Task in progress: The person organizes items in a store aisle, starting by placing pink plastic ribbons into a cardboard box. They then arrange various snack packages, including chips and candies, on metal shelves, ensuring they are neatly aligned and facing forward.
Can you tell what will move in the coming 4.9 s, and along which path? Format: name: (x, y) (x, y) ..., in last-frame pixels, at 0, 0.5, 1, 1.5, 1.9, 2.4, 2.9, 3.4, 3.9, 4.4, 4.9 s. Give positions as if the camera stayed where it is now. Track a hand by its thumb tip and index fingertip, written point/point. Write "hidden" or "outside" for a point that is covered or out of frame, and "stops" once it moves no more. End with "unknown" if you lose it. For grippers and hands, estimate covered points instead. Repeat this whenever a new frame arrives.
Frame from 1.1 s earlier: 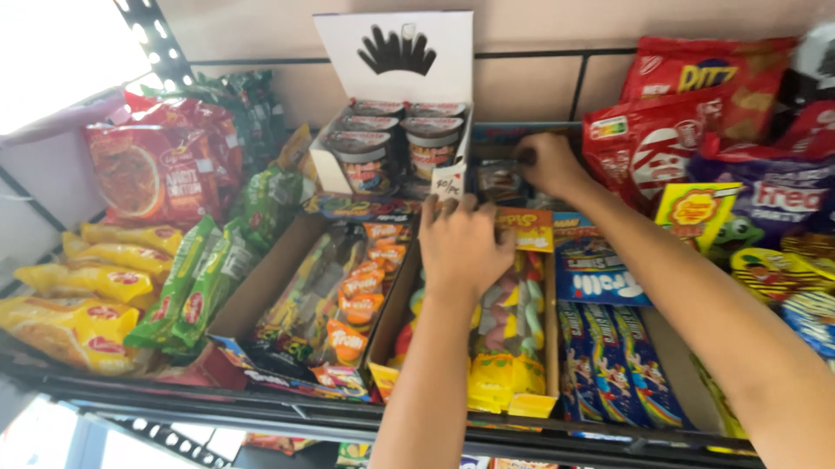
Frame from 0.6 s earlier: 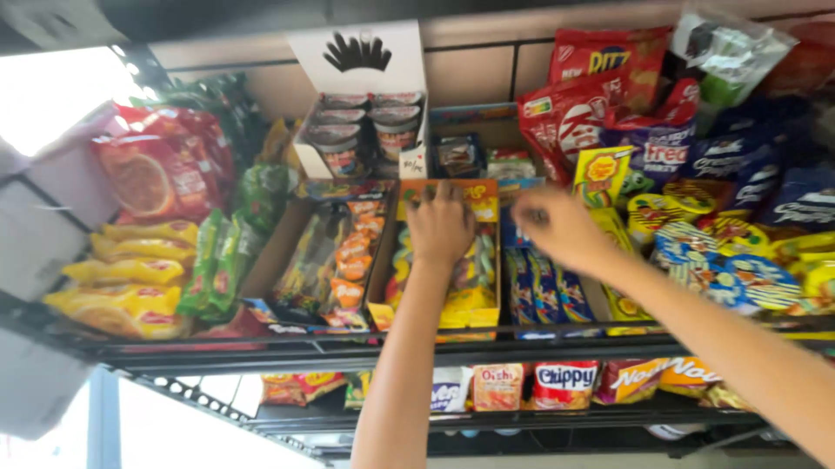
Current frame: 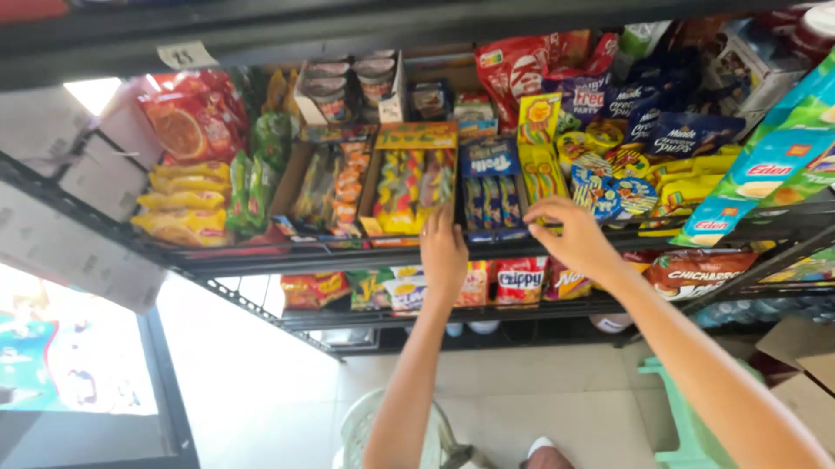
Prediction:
yellow-orange display box of multicolored gummies: (411, 185) (411, 185) (411, 185) (414, 172) (419, 163) (403, 168) (393, 160) (393, 160) (393, 160) (416, 169) (416, 190)
blue Trolli sour strips box: (493, 189) (504, 178) (498, 167) (493, 171) (497, 173) (469, 165) (469, 165) (469, 165) (469, 165) (469, 165) (483, 162)
left hand: (455, 227)/(446, 204) (496, 220)/(501, 198) (520, 215)/(493, 221) (460, 198)/(450, 194) (473, 196)/(461, 181) (372, 204)/(357, 175) (355, 206)/(353, 204) (263, 205)/(251, 190) (273, 189)/(259, 171) (365, 193)/(365, 181) (447, 185)/(456, 167)
right hand: (531, 230)/(528, 221) (535, 227)/(534, 213) (518, 232)/(522, 216) (515, 206)/(519, 198) (508, 208)/(516, 207) (438, 191)/(445, 190) (352, 197)/(350, 187) (332, 214)/(337, 169) (339, 215)/(338, 172) (439, 178)/(443, 146) (485, 158)/(488, 134)

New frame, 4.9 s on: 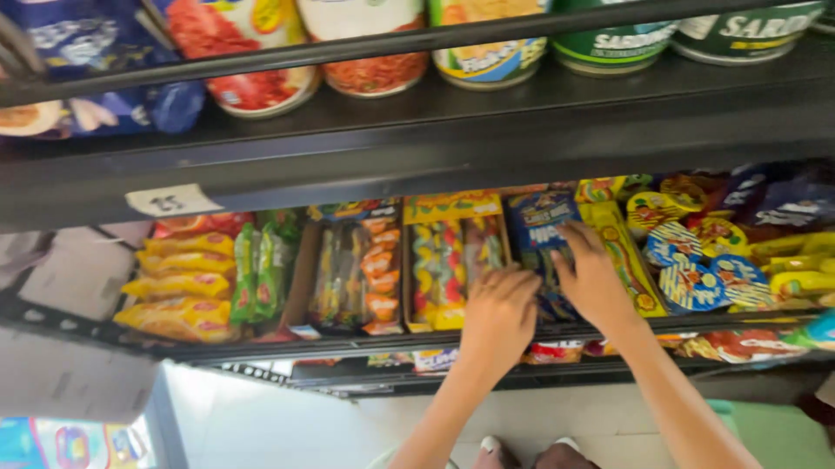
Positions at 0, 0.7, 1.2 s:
left hand: (524, 300)/(533, 278) (591, 287)/(597, 282) (617, 286)/(617, 289)
right hand: (557, 253)/(559, 224) (625, 253)/(621, 225) (677, 280)/(665, 260)

